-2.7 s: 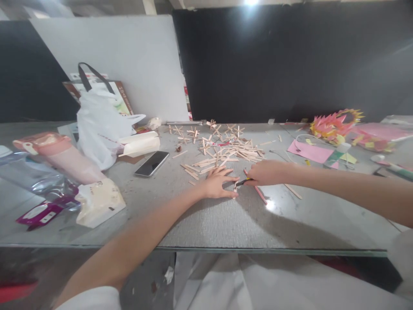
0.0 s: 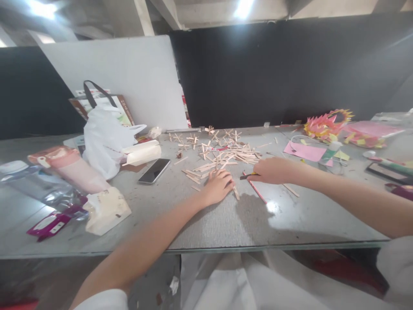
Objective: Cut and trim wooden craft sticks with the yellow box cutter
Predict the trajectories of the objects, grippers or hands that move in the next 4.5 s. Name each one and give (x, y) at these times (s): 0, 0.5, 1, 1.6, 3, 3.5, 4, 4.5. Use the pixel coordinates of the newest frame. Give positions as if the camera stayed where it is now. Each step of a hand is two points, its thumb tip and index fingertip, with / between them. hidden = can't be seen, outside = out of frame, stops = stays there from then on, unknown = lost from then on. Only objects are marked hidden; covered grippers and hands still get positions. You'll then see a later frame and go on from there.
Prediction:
yellow and black box cutter: (252, 176) (251, 181) (244, 177) (243, 180) (244, 180) (243, 180) stops
left hand: (218, 185)/(216, 186) (211, 187)/(211, 189) (215, 192)/(218, 184) (219, 196)/(219, 184) stops
right hand: (230, 177)/(245, 181) (231, 184)/(237, 183) (228, 179)/(232, 180) (226, 182)/(231, 184) (226, 182)/(232, 184) (223, 184)/(231, 185) (223, 184)/(227, 186) (222, 185)/(228, 186)

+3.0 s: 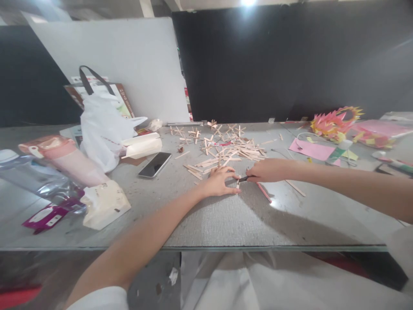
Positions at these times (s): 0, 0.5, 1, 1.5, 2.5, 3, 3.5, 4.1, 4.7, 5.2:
yellow and black box cutter: (248, 177) (247, 177) (244, 179) (244, 179) (243, 177) (244, 176) (242, 178) (241, 180) (259, 165) (246, 179)
short wooden craft stick: (238, 184) (238, 185) (238, 185) (238, 186) (238, 187) (238, 186) (237, 185) (237, 185) (240, 179) (230, 164)
left hand: (222, 193)/(221, 181) (222, 194)/(221, 182) (223, 195)/(220, 183) (221, 194)/(220, 183) (222, 194)/(219, 185) (222, 194)/(219, 185) (222, 194)/(222, 177) (222, 195)/(222, 178) (222, 186)/(226, 172) (222, 170)/(216, 166)

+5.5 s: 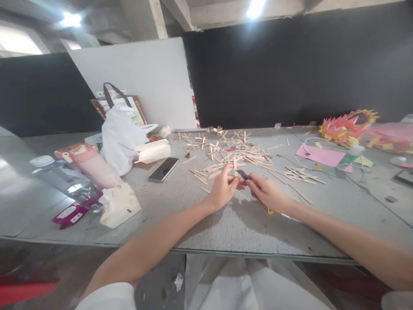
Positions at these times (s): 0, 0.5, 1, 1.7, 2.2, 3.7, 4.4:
yellow and black box cutter: (252, 184) (251, 185) (253, 187) (256, 193) (258, 193) (259, 194) (260, 177)
right hand: (229, 181)/(236, 189) (229, 183)/(233, 190) (228, 183)/(230, 190) (228, 180)/(231, 188) (228, 180)/(233, 188) (227, 179)/(230, 186) (229, 178)/(232, 180)

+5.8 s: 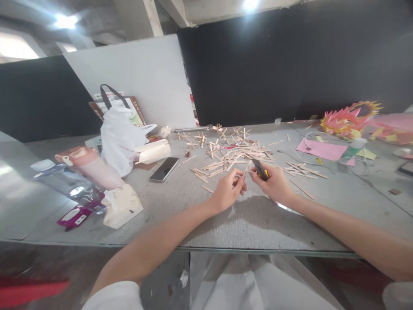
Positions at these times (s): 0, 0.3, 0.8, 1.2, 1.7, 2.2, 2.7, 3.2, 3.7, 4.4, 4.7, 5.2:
yellow and black box cutter: (262, 172) (260, 173) (260, 175) (259, 176) (264, 173) (259, 172) (257, 176) (252, 180) (250, 181) (252, 182) (252, 183) (254, 186)
short wooden craft stick: (246, 171) (244, 175) (246, 176) (248, 176) (250, 172) (243, 175) (241, 175) (233, 165) (234, 165) (236, 168) stops
left hand: (229, 177)/(226, 181) (228, 180)/(227, 182) (224, 182)/(224, 186) (224, 186)/(225, 189) (225, 182)/(225, 185) (226, 177)/(223, 180) (226, 171)/(223, 178) (226, 172)/(219, 163) (225, 175)/(219, 161) (220, 178)/(221, 163) stops
right hand: (233, 174)/(236, 177) (228, 175)/(232, 179) (228, 176)/(231, 183) (230, 181)/(233, 183) (233, 174)/(236, 175) (228, 176)/(233, 182) (225, 178)/(230, 182) (229, 178)/(234, 184) (228, 180)/(234, 185) (229, 181)/(233, 186) stops

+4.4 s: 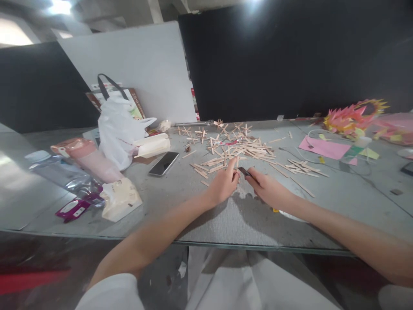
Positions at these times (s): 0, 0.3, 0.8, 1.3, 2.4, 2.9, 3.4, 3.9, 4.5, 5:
yellow and black box cutter: (252, 179) (253, 180) (255, 183) (255, 182) (251, 180) (247, 178) (245, 178) (249, 184) (254, 192) (259, 167)
short wooden craft stick: (237, 164) (237, 166) (237, 166) (238, 165) (236, 164) (237, 165) (236, 165) (236, 163) (235, 164) (239, 195)
left hand: (220, 174)/(222, 159) (219, 175)/(221, 159) (222, 176)/(224, 161) (222, 174)/(225, 159) (221, 172)/(222, 158) (225, 171)/(222, 156) (224, 171)/(220, 154) (222, 172)/(220, 150) (222, 171)/(216, 152) (228, 198)/(231, 187)
right hand: (229, 178)/(233, 183) (229, 178)/(233, 184) (228, 178)/(232, 185) (227, 178)/(230, 184) (227, 178)/(228, 183) (233, 188)/(229, 181) (235, 188)/(228, 177) unknown

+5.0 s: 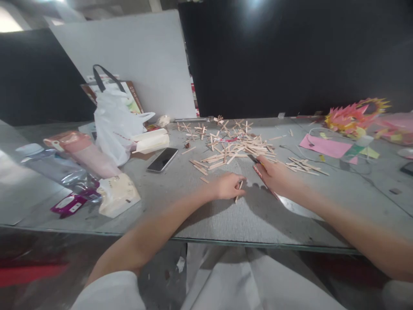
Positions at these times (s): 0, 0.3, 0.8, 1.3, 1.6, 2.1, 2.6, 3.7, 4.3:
yellow and black box cutter: (259, 164) (262, 160) (262, 177) (256, 183) (256, 184) (256, 183) (255, 183) (246, 182) (249, 180)
short wooden craft stick: (238, 192) (235, 195) (243, 187) stops
right hand: (240, 166)/(238, 167) (245, 163)/(242, 164) (236, 178)/(243, 185) (235, 185)/(243, 189) (235, 185)/(243, 189) (236, 185)/(243, 188) (236, 186)/(244, 188) (239, 184)/(236, 185) (233, 185)/(243, 186)

